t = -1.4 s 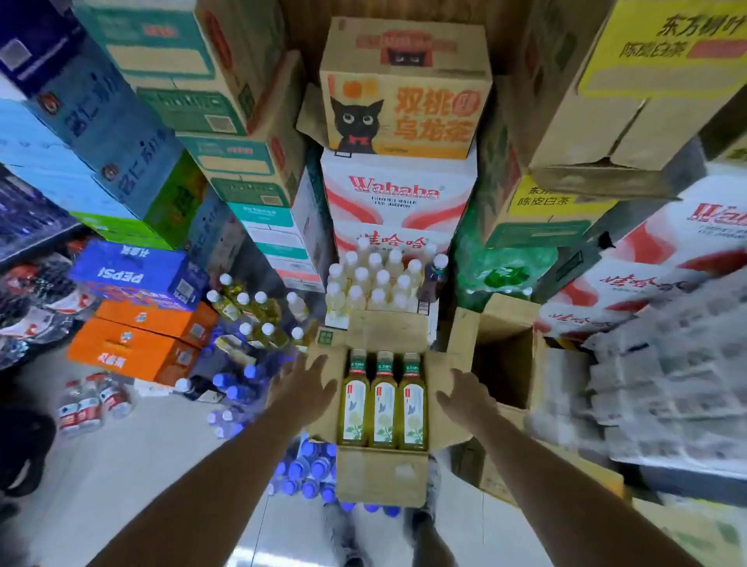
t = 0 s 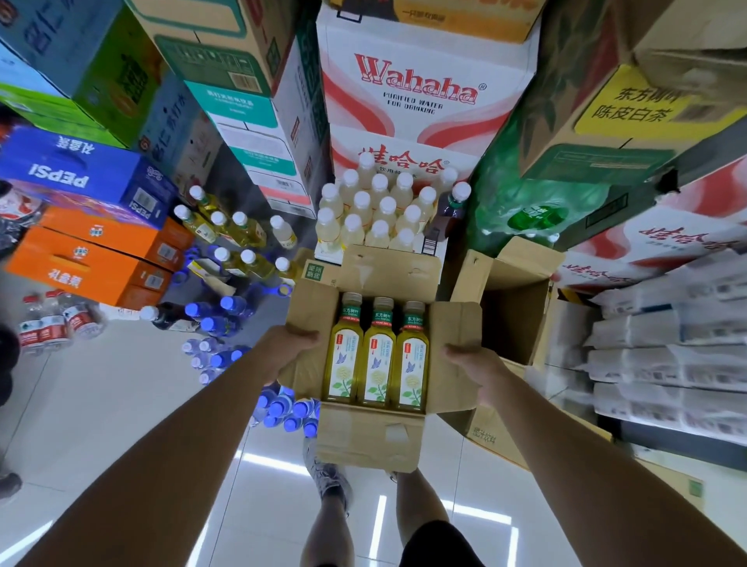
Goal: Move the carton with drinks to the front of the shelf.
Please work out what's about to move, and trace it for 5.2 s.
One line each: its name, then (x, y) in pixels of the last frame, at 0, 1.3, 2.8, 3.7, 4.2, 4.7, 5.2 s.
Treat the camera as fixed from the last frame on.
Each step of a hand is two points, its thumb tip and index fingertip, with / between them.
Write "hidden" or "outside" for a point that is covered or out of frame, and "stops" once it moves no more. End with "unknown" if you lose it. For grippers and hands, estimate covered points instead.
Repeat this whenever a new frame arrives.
open cardboard drink carton: (377, 360) (217, 526) outside hidden hidden hidden hidden
yellow tea bottle with white cap: (343, 355) (155, 561) outside hidden hidden hidden hidden
yellow tea bottle with white cap: (377, 360) (211, 537) outside hidden hidden hidden hidden
yellow tea bottle with white cap: (411, 364) (242, 558) outside hidden hidden hidden hidden
left hand: (324, 337)/(313, 339) outside outside unknown
right hand: (438, 350)/(456, 355) (304, 434)/(348, 412) outside unknown

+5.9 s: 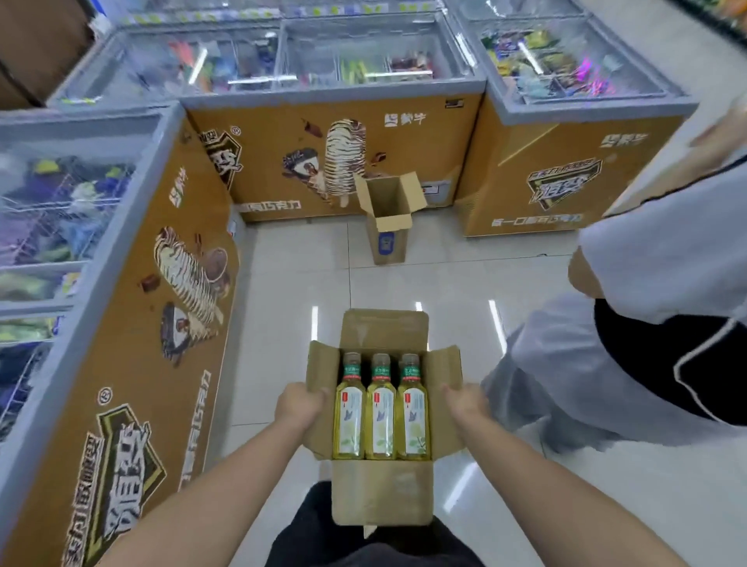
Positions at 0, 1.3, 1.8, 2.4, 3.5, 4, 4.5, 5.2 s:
open cardboard drink carton: (382, 412) (532, 170) (660, 155) outside outside outside outside outside
yellow tea bottle with white cap: (349, 413) (517, 161) (643, 146) outside outside outside outside outside
yellow tea bottle with white cap: (381, 413) (532, 168) (660, 153) outside outside outside outside outside
yellow tea bottle with white cap: (412, 413) (548, 174) (680, 159) outside outside outside outside outside
left hand: (327, 389)/(320, 401) (528, 123)/(518, 129) (666, 106)/(654, 111) outside outside outside outside outside
right hand: (446, 382)/(449, 400) (585, 158)/(578, 166) (725, 146)/(720, 152) outside outside outside outside outside

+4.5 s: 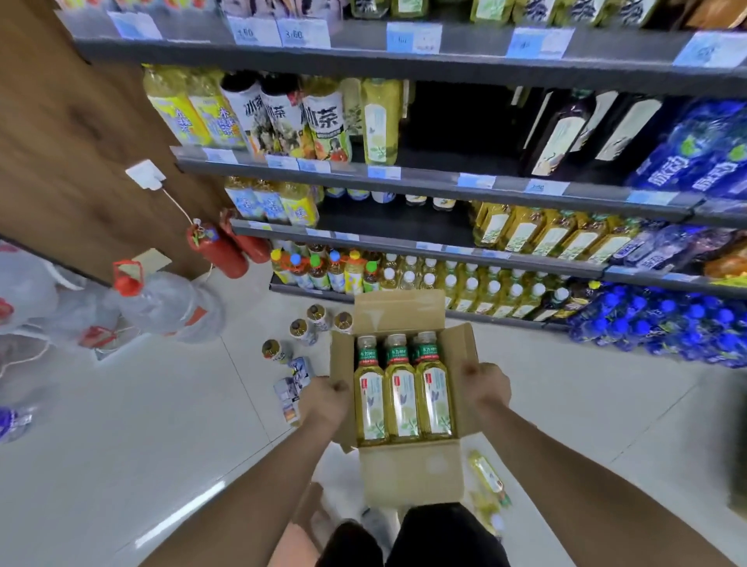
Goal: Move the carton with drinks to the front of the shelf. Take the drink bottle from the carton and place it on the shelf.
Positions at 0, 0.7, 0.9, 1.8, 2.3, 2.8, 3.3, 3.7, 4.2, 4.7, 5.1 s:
open cardboard drink carton: (403, 393) (414, 367) (411, 361) (412, 349) (412, 355) stops
yellow tea bottle with white cap: (370, 396) (394, 363) (393, 358) (396, 344) (395, 351) stops
yellow tea bottle with white cap: (402, 394) (413, 367) (411, 363) (412, 349) (412, 355) stops
yellow tea bottle with white cap: (433, 392) (433, 370) (429, 365) (429, 352) (429, 360) stops
left hand: (339, 387)/(341, 403) (384, 343)/(374, 355) (383, 341)/(377, 352) (389, 343)/(390, 325) (414, 342)/(417, 331) (409, 345)/(412, 334) (388, 356)/(396, 348) (399, 352)/(405, 342) (395, 351)/(399, 345) (389, 344)/(393, 337) (397, 331)/(399, 324)
right hand: (468, 366)/(466, 385) (455, 358)/(450, 370) (450, 352)/(444, 364) (451, 363)/(454, 362) (442, 361)/(440, 347) (425, 350)/(426, 343) (416, 368)/(419, 358) (421, 358)/(425, 351) (421, 356)/(424, 349) (414, 347)/(417, 343) (413, 333)/(426, 322)

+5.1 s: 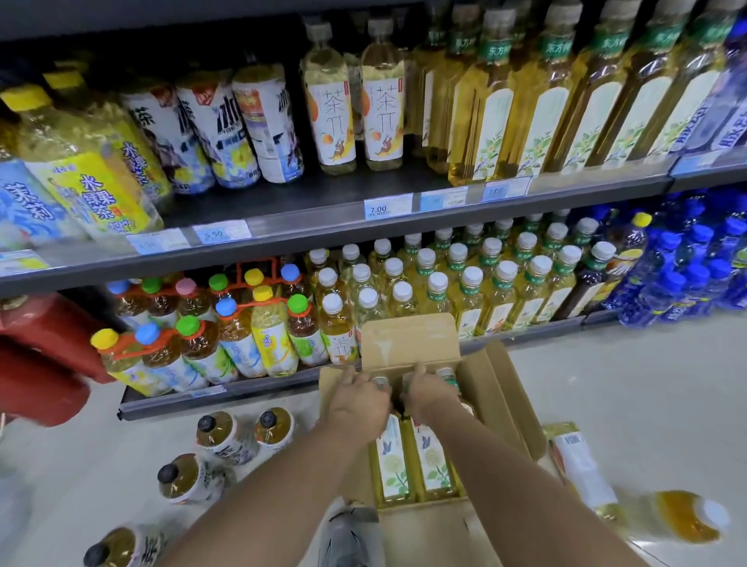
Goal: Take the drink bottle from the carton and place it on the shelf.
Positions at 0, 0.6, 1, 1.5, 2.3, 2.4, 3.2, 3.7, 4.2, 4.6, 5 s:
yellow tea bottle with white cap: (390, 450) (391, 455) (393, 446) (383, 397) hidden outside outside outside outside outside outside
yellow tea bottle with white cap: (430, 447) (431, 430) (438, 425) (449, 375) hidden outside outside outside outside outside outside
left hand: (380, 401)/(378, 386) (386, 403)/(377, 384) (399, 397)/(391, 399) (390, 361)/(378, 358) unknown
right hand: (409, 394)/(424, 366) (415, 380)/(427, 366) (431, 387)/(440, 364) (439, 341)/(452, 313) unknown

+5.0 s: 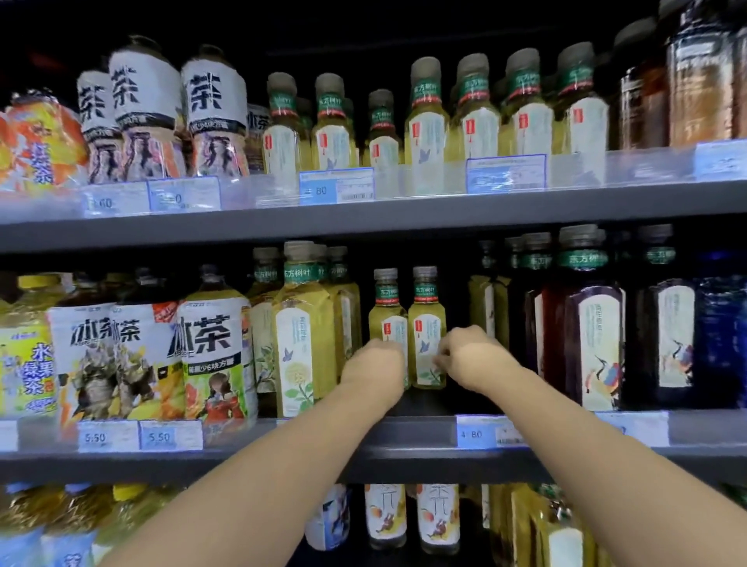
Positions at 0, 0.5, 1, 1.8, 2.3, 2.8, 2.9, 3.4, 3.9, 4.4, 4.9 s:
yellow tea bottle with white cap: (427, 330) (421, 324) (415, 319) (414, 330) stops
left hand: (384, 373)/(382, 360) (382, 375)/(383, 353) (395, 366)/(390, 352) outside/(474, 521) outside outside outside outside outside outside outside
right hand: (437, 359)/(445, 362) (444, 363)/(423, 336) (438, 356)/(421, 325) (506, 548)/(492, 509) outside outside outside outside outside outside outside

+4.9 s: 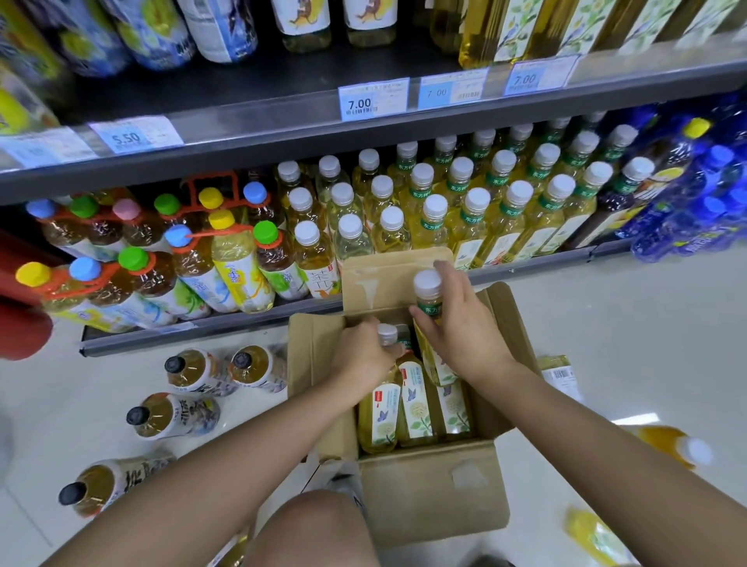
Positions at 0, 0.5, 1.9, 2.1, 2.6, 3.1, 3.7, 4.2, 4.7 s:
yellow tea bottle with white cap: (435, 333) (444, 279) hidden hidden hidden hidden outside outside outside
yellow tea bottle with white cap: (381, 397) (412, 276) hidden hidden hidden hidden hidden hidden hidden
left hand: (404, 346)/(389, 334) (400, 282)/(390, 276) unknown
right hand: (413, 311)/(433, 265) (414, 261)/(432, 245) unknown

